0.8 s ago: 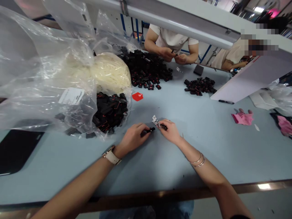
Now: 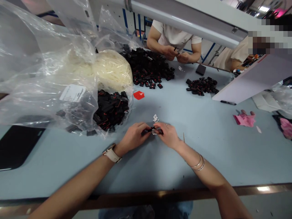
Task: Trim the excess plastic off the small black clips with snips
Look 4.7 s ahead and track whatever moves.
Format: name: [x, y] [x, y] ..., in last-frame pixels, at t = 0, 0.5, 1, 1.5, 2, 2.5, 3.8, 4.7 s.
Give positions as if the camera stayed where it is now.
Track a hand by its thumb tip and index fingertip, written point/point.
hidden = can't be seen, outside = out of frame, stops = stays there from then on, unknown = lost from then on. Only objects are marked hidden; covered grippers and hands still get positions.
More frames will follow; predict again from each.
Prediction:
small metal snips: [157, 131] [154, 137] [156, 137] [169, 128] [164, 130] [163, 129] [163, 131] [165, 129]
right hand: [157, 131]/[152, 127] [156, 134]/[148, 129] [158, 136]/[151, 132] [174, 119]/[164, 125] [161, 127]/[158, 131] [160, 126]/[158, 130] [158, 127]/[157, 132] [161, 125]/[159, 129]

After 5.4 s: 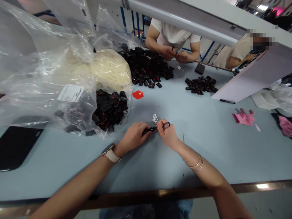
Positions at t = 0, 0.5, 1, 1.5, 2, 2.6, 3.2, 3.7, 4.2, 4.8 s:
right hand: [159, 122]/[158, 127] [162, 125]/[159, 130] [157, 126]/[156, 129] [157, 125]/[156, 130] [160, 124]/[158, 129] [161, 124]/[159, 129] [157, 128]/[157, 132] [162, 119]/[160, 126] [161, 118]/[160, 124] [164, 120]/[161, 127]

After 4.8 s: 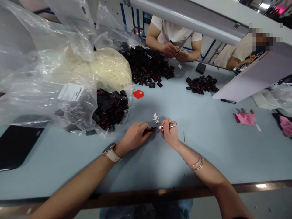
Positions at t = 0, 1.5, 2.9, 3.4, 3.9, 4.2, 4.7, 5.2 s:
left hand: [150, 132]/[149, 132] [150, 132]/[148, 132] [150, 132]/[149, 132] [150, 132]/[149, 132] [151, 132]/[149, 132] [150, 131]/[149, 129] [121, 107]/[126, 105] [130, 110]/[130, 116]
right hand: [165, 120]/[162, 127] [161, 117]/[160, 124] [161, 120]/[160, 127] [163, 117]/[162, 124] [170, 112]/[169, 119] [170, 112]/[168, 119] [169, 113]/[167, 120] [169, 114]/[166, 121]

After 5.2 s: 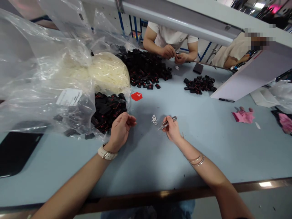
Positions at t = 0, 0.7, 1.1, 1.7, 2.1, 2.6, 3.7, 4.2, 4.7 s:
small metal snips: [167, 123] [188, 110] [188, 104] [184, 110] [180, 115] [176, 121] [176, 125] [163, 137] [161, 124]
small black plastic clip: hidden hidden hidden hidden hidden hidden [169, 122] [155, 133] [150, 131]
small black plastic clip: hidden hidden hidden hidden [189, 96] [178, 112] [179, 110] stops
small black clip with red mark: hidden hidden hidden hidden [194, 95] [183, 112] stops
left hand: [128, 112]/[129, 118] [144, 124]/[142, 125] [146, 128]/[146, 128] [146, 129]/[146, 130] [147, 129]/[146, 130] [147, 129]/[146, 129] [147, 129]/[146, 129] [152, 135]/[152, 133] [149, 133]/[149, 132]
right hand: [167, 114]/[164, 122] [188, 105]/[184, 109] [191, 104]/[188, 97] [191, 93]/[190, 87] [190, 99]/[187, 96] [179, 120]/[173, 115] [172, 124]/[171, 122] [159, 134]/[156, 134] [156, 123]/[157, 119]

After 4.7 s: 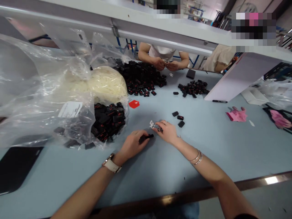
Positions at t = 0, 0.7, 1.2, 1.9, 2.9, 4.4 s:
small metal snips: [159, 128] [161, 130] [161, 131] [157, 138] [155, 142] [158, 134]
right hand: [154, 128]/[155, 124] [159, 130]/[155, 129] [157, 131]/[156, 130] [154, 137]/[149, 137] [153, 140]/[147, 138] [157, 134]/[151, 134]

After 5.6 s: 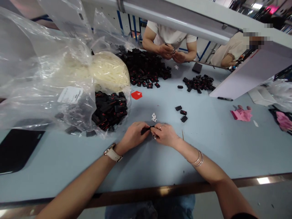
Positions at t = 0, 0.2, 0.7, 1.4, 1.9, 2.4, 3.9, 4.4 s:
small metal snips: [155, 136] [156, 135] [167, 129] [163, 131] [162, 130] [161, 128] [160, 129] [163, 131]
right hand: [154, 132]/[151, 131] [155, 132]/[152, 132] [169, 127]/[162, 130] [161, 127]/[157, 132] [160, 125]/[156, 131] [157, 121]/[156, 129] [157, 124]/[156, 131] [160, 125]/[156, 131]

